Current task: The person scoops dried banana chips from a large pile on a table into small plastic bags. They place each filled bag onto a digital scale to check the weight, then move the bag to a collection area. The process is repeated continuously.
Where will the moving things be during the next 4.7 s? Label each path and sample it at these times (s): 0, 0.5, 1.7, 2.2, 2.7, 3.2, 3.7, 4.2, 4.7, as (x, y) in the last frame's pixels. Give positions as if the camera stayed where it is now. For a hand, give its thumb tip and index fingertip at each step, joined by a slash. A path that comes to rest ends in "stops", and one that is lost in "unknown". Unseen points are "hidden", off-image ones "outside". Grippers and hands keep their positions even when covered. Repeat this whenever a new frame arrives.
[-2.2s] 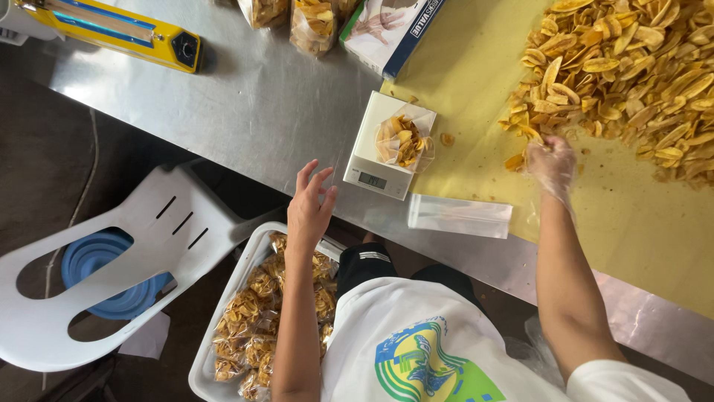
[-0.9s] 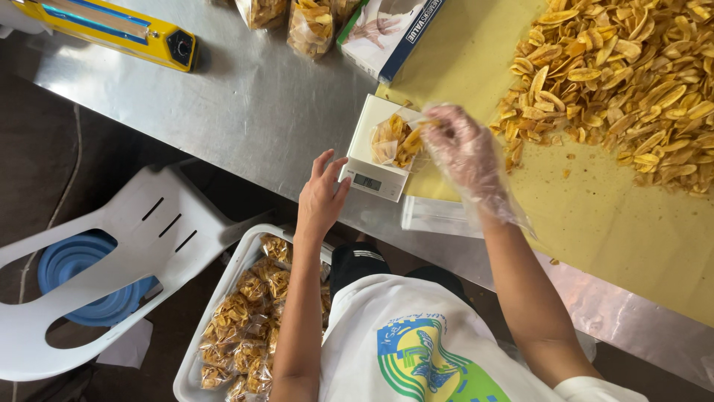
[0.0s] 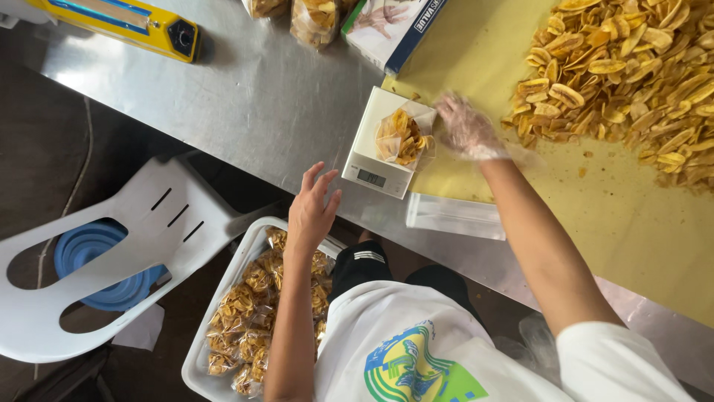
clear bag of banana chips: (403, 137) (403, 137) outside outside stops
left hand: (340, 192)/(335, 172) (375, 172)/(372, 147) outside outside (484, 244)/(490, 232) (474, 236)/(470, 232) (471, 232)/(482, 227) (492, 224)/(497, 205) (488, 230)/(493, 225)
right hand: (450, 133)/(443, 107) (463, 177)/(460, 170) (524, 150)/(530, 136) (540, 197)/(548, 185) (595, 291)/(606, 285) (580, 286)/(588, 276) (567, 289)/(574, 279) (563, 295)/(569, 285) (551, 294)/(556, 282)

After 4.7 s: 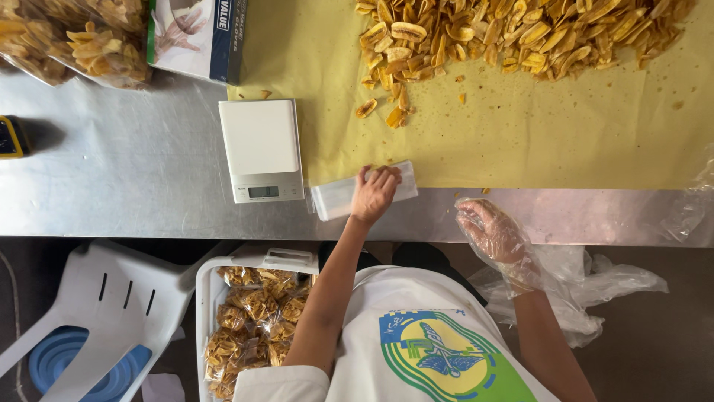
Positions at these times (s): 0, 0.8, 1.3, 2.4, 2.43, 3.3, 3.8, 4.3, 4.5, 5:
clear bag of banana chips: (363, 190) (389, 170) (411, 138) (284, 154) (277, 148) (363, 62) (421, 65) (432, 50) (426, 54) (419, 65)
handful of banana chips: hidden hidden hidden hidden hidden (467, 31) (547, 12) hidden hidden hidden
left hand: (396, 184)/(397, 178) (393, 162)/(389, 165) (423, 181)/(422, 174) (299, 158)/(308, 152) (295, 158)/(302, 144) (374, 64)/(381, 11) (437, 47)/(438, 1) (446, 48)/outside (424, 45)/outside (415, 59)/(433, 11)
right hand: (461, 219)/(462, 206) (410, 161)/(406, 154) (412, 127)/(409, 111) (381, 133)/(353, 140) (378, 131)/(346, 139) (504, 41)/(495, 1) (591, 27)/outside (543, 55)/(524, 20) (595, 115)/(566, 107) (565, 32)/(547, 16)

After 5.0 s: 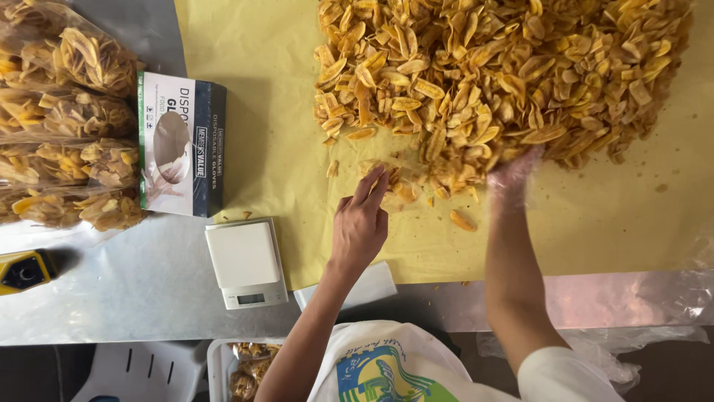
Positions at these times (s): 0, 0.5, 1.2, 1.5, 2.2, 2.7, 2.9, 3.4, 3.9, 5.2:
clear bag of banana chips: (393, 184) (388, 177) (362, 180) (352, 194) (277, 248) (250, 249) (256, 252) (264, 253) stops
handful of banana chips: (522, 140) (481, 143) hidden hidden hidden hidden hidden hidden hidden hidden
handful of banana chips: hidden hidden hidden hidden hidden hidden (442, 166) (454, 195) (394, 198) hidden
left hand: (376, 212)/(385, 173) (382, 202)/(381, 157) (348, 206)/(357, 160) (336, 218)/(343, 178) (246, 298)/(249, 254) (227, 301)/(215, 272) (229, 307)/(219, 286) (206, 350)/(195, 334) (203, 367)/(191, 350) (211, 358)/(202, 342)
right hand: (536, 129)/(517, 113) (510, 143)/(491, 120) (585, 160)/(562, 157) (471, 120)/(500, 116) (491, 178)/(503, 172) (426, 175)/(455, 144) (431, 179)/(454, 153) (448, 193)/(454, 184) (394, 194)/(396, 185) (325, 225)/(332, 214)

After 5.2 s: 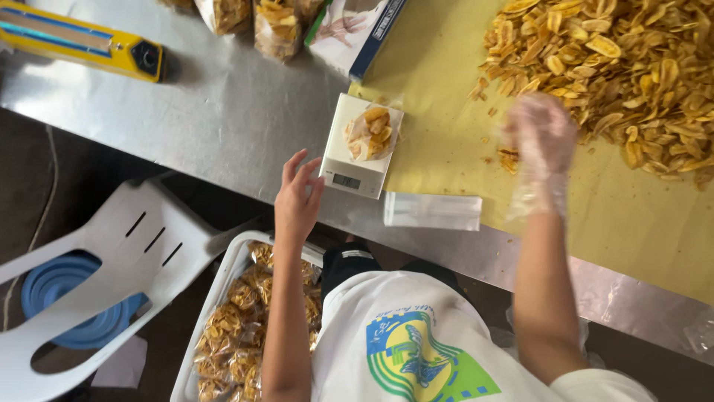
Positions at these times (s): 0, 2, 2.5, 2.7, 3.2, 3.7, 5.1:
right hand: (518, 106)/(523, 102) (516, 182)/(518, 188) (543, 200)/(552, 203) (545, 211)/(563, 202) (530, 251)/(535, 244) (523, 252)/(527, 246) (514, 255)/(519, 247)

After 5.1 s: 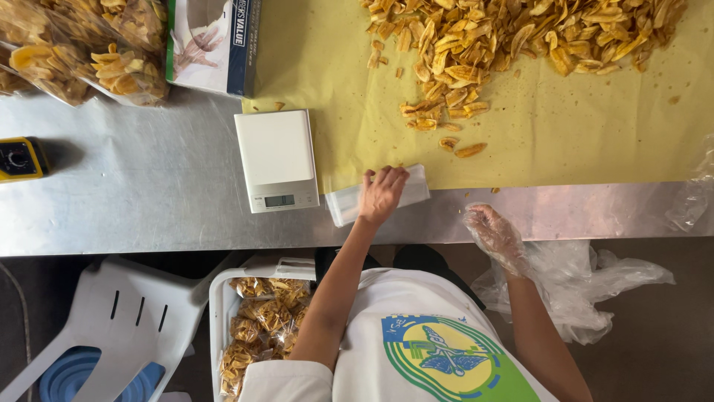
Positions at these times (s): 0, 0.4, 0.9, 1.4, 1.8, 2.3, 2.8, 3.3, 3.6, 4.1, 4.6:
clear bag of banana chips: hidden (380, 192) (401, 178) (402, 128) (433, 112) (311, 155) (374, 54) (435, 33) (454, 30) (477, 22) (454, 36)
handful of banana chips: hidden hidden hidden hidden hidden hidden (444, 50) (520, 33) (544, 38) (505, 18) hidden
left hand: (402, 186)/(406, 177) (412, 199)/(410, 189) (410, 165)/(405, 170) (420, 165)/(416, 162) (415, 171)/(424, 161) (352, 122)/(361, 126) (356, 68)/(360, 32) (416, 63)/(420, 15) (447, 56)/(453, 8) (469, 51)/outside (434, 61)/(449, 9)
right hand: (468, 221)/(471, 210) (455, 204)/(454, 196) (415, 177)/(413, 173) (403, 137)/(404, 114) (432, 105)/(424, 101) (427, 131)/(399, 139) (471, 52)/(439, 32) (558, 34)/outside (575, 54)/(553, 11) (548, 30)/(520, 5) (597, 73)/(565, 76)

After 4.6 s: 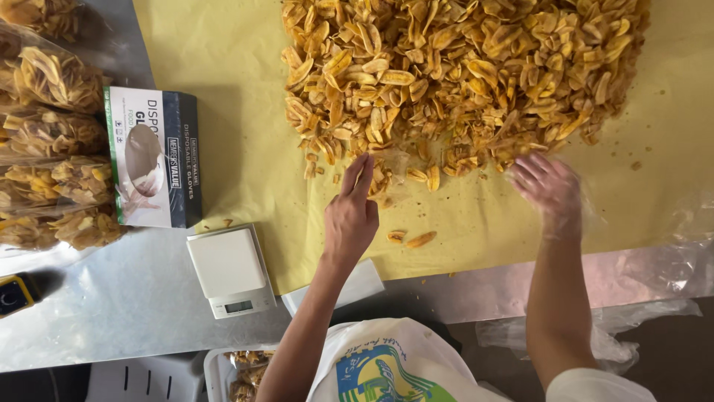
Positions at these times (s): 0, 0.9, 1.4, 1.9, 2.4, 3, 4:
clear bag of banana chips: (379, 179) (380, 177) (374, 201) (273, 253) (198, 291) (197, 300) (203, 303)
handful of banana chips: hidden hidden hidden hidden (388, 136) (401, 136) (213, 302)
left hand: (364, 203)/(369, 157) (384, 199)/(371, 153) (358, 228)/(356, 185) (262, 281)/(260, 239) (199, 318)/(178, 285) (193, 316)/(179, 297) (200, 338)/(183, 324)
right hand: (558, 158)/(529, 153) (468, 148)/(448, 118) (499, 172)/(504, 164) (420, 117)/(445, 100) (376, 156)/(394, 116) (401, 144)/(405, 131) (208, 303)/(210, 283)

